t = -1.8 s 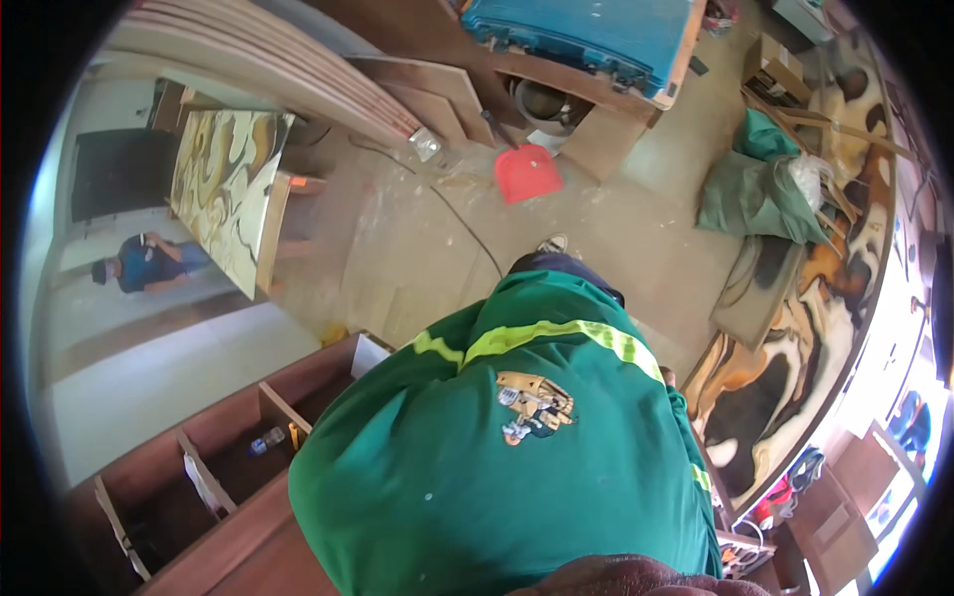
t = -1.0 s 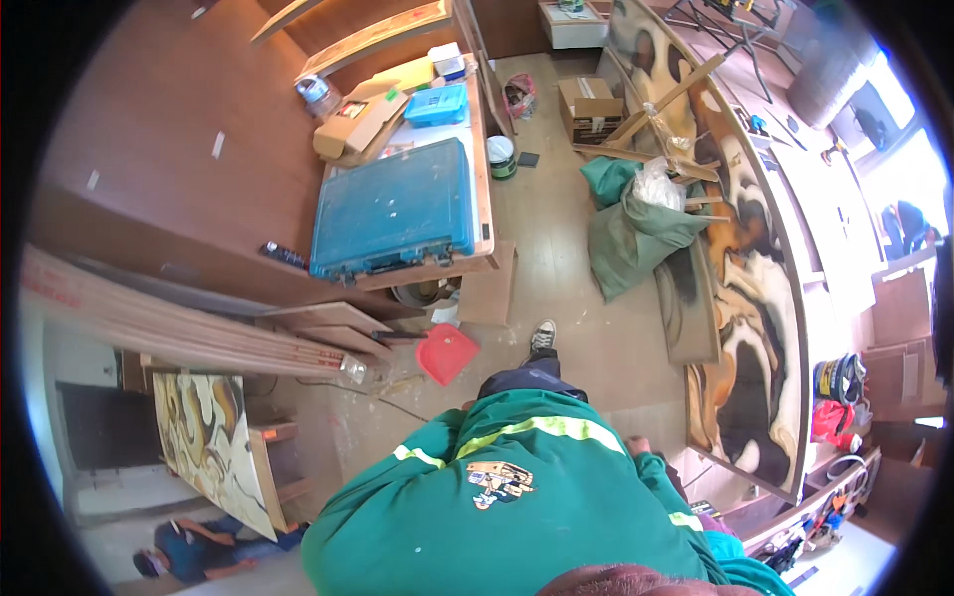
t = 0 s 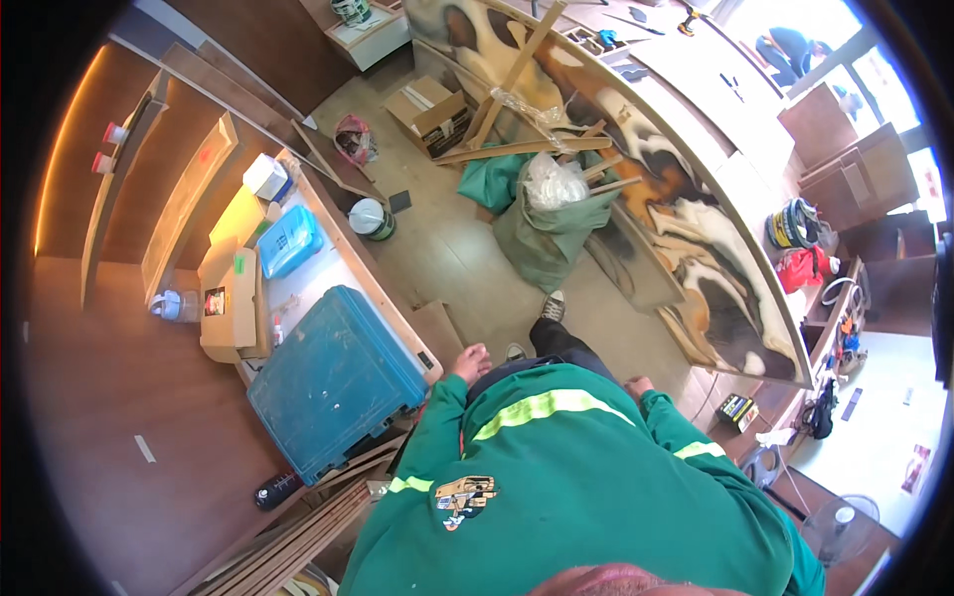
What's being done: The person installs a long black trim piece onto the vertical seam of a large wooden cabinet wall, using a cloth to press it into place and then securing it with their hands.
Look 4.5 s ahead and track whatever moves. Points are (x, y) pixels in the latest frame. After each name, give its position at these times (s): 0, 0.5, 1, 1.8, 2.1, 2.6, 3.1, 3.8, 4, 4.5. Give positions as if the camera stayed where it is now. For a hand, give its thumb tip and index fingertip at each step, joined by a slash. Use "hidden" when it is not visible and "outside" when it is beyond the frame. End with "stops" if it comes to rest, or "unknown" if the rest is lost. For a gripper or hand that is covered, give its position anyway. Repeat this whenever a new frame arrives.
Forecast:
stained white cloth: hidden hidden hidden hidden hidden (267, 149) (267, 149) (269, 146) (277, 154) (309, 93)
small white box: (265, 176) (265, 176) (265, 176) (265, 176) (279, 179) (284, 188) (290, 206) (276, 224) stops
left hand: (483, 347)/(484, 344) (436, 291)/(435, 289) (413, 223)/(408, 222) (297, 167)/(273, 156) (288, 181)/(267, 198) (289, 187)/(260, 190) (289, 190)/(258, 189) (280, 159)/(267, 158) (268, 167)/(259, 167) (299, 105)/(334, 97)
right hand: (621, 382)/(623, 384) (609, 276)/(606, 282) (626, 306)/(628, 307) (537, 206)/(536, 210) (556, 262)/(557, 266) (545, 252)/(547, 258) (560, 264)/(562, 266) (556, 288)/(558, 290) (566, 293)/(568, 295) (432, 141)/(446, 141)

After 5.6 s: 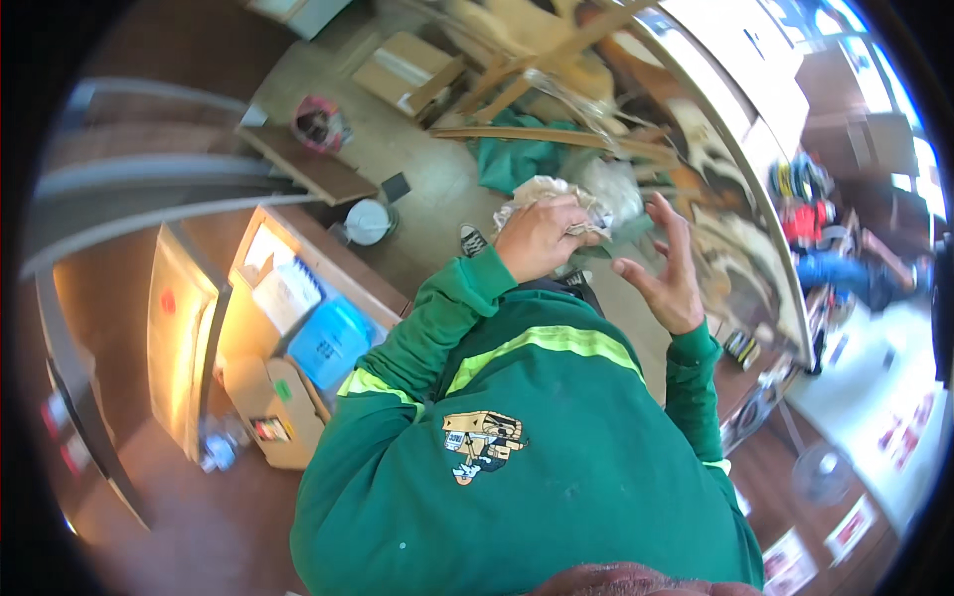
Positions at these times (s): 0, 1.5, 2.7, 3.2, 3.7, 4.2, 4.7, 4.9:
long black trim strip: hidden (653, 575) (653, 575) (653, 575) (665, 581) (693, 586) (719, 566) (720, 561)
stained white cloth: (555, 204) (708, 478) (642, 580) (639, 590) outside (616, 595) (643, 580) (642, 579)
left hand: (594, 235)/(594, 224) (694, 447)/(694, 440) (670, 548)/(669, 547) (666, 582)/(668, 578) (666, 592)/(665, 590) (694, 593)/(689, 588) (721, 574)/(716, 569) (724, 571)/(720, 566)
right hand: (614, 268)/(659, 198) (695, 451)/(694, 447) (610, 572)/(602, 572) (610, 583)/(600, 582) (588, 590)/(584, 588) (602, 581)/(601, 576) (634, 568)/(633, 563) (632, 567)/(630, 561)

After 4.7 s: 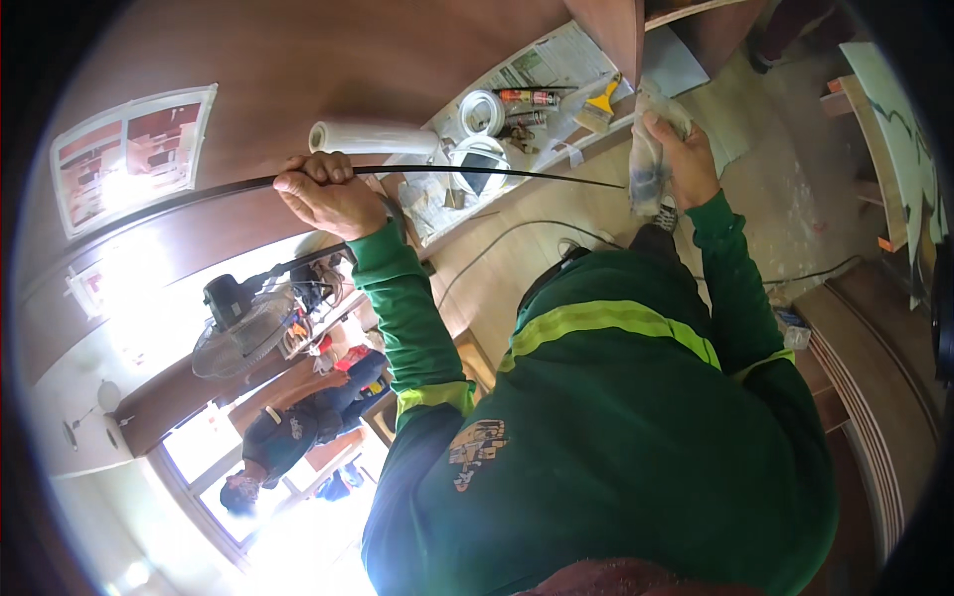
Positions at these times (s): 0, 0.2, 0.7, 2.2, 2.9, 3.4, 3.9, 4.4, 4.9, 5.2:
long black trim strip: (306, 177) (314, 184) (292, 198) (332, 242) (375, 220) (370, 230) (423, 205) (414, 219) (447, 211) (453, 207)
stained white cloth: (648, 152) (654, 153) (616, 167) (660, 212) (562, 192) (731, 163) (728, 170) (714, 170) (705, 127) (741, 155)
left hand: (273, 182)/(305, 161) (273, 190)/(302, 172) (310, 205)/(334, 184) (298, 260)/(299, 244) (442, 205)/(459, 192) (386, 227)/(399, 212) (386, 224)/(399, 205) (470, 206)/(484, 194) (463, 211)/(480, 199) (461, 210)/(476, 198)
right hand: (651, 119)/(643, 110) (654, 118)/(649, 111) (608, 159)/(598, 144) (648, 212)/(642, 196) (557, 196)/(550, 175) (714, 156)/(710, 137) (711, 159)/(711, 142) (697, 163)/(698, 147) (685, 105)/(678, 83) (728, 139)/(731, 119)

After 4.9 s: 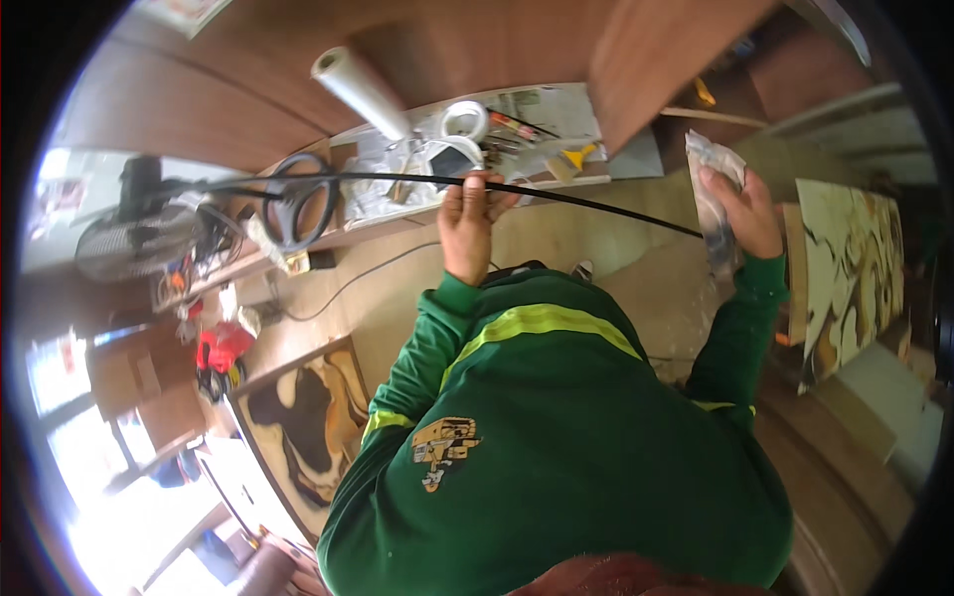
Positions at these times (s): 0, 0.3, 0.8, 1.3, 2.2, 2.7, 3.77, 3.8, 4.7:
long black trim strip: (435, 180) (446, 178) (373, 187) (330, 184) (305, 191) (290, 183) (253, 169) (256, 166) (276, 189)
stained white cloth: (711, 194) (720, 225) (498, 175) (426, 204) (388, 197) (362, 191) (472, 239) (477, 239) (464, 273)
left hand: (472, 180)/(489, 177) (470, 178)/(485, 175) (497, 199)/(513, 197) (512, 220)/(524, 212) (499, 221)/(511, 204) (501, 223)/(517, 209) (149, 204)/(159, 180) (133, 204)/(143, 180) (174, 166)/(184, 143)
right hand: (708, 173)/(702, 158) (719, 209)/(719, 199) (490, 177)/(477, 164) (409, 201)/(414, 183) (354, 197)/(367, 186) (330, 188)/(337, 182) (464, 240)/(457, 234) (475, 244)/(467, 239) (455, 268)/(456, 264)

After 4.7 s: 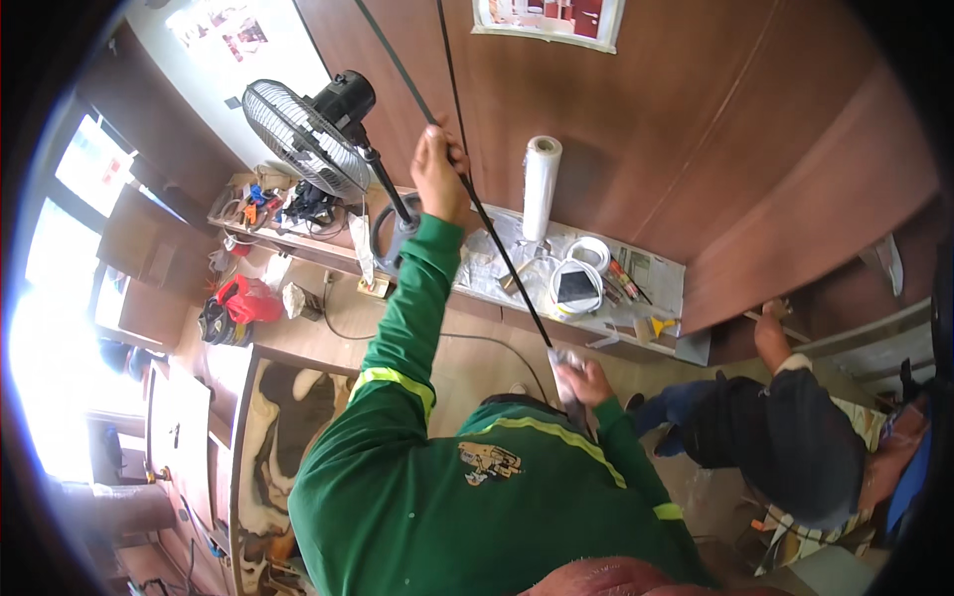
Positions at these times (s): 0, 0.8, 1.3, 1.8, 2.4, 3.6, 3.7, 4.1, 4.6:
long black trim strip: (484, 221) (462, 232) (488, 289) (480, 237) (468, 202) (477, 201) (489, 216) (464, 202) (485, 223)
stained white cloth: (565, 377) (538, 397) (465, 175) (539, 393) (522, 327) (539, 383) (547, 415) (523, 357) (540, 391)
left hand: (434, 128)/(447, 118) outside outside outside outside outside outside outside (404, 33)/(430, 32)
right hand: (562, 370)/(561, 368) (534, 381)/(530, 370) (445, 141)/(458, 151) (535, 376)/(534, 361) (513, 309)/(514, 293) (539, 369)/(538, 358) (550, 401)/(551, 390) (521, 352)/(521, 341) (539, 381)/(538, 371)

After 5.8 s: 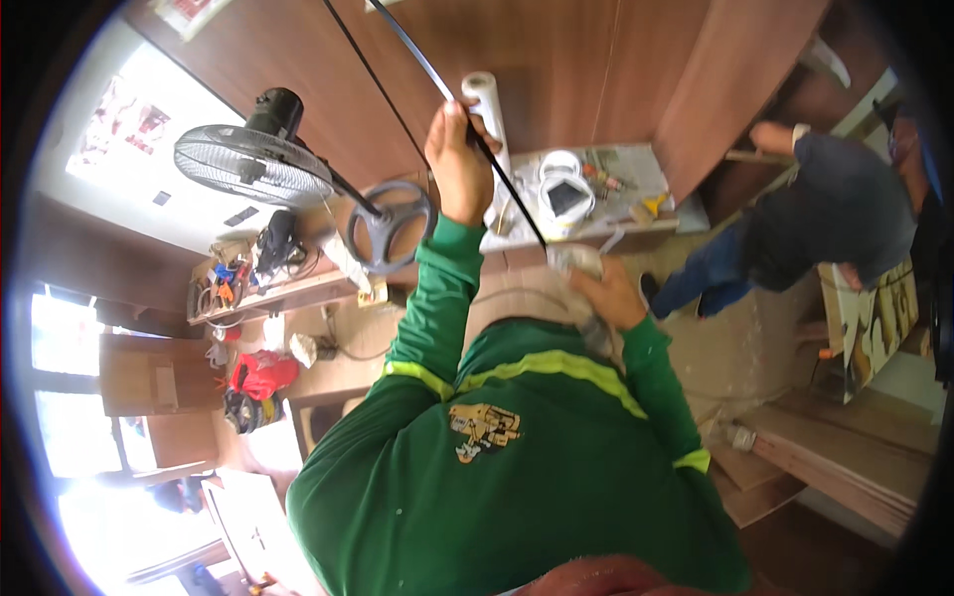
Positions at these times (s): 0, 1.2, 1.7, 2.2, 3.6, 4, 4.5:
long black trim strip: (495, 164) (462, 190) (501, 207) (493, 240) (446, 169) (481, 166) (402, 248)
stained white cloth: (577, 283) (511, 249) (620, 310) (600, 292) (711, 250) (718, 257) (720, 288)
left hand: (451, 105)/(474, 107) (315, 67)/(337, 68) (178, 48)/(193, 38) (250, 140)/(271, 159) (176, 160)/(180, 176) (172, 150)/(177, 170) (197, 168)/(190, 182)
right hand: (568, 275)/(557, 264) (521, 262)/(524, 253) (622, 314)/(626, 299) (607, 303)/(608, 286) (713, 245)/(709, 236) (716, 240)/(706, 234) (717, 281)/(709, 254)

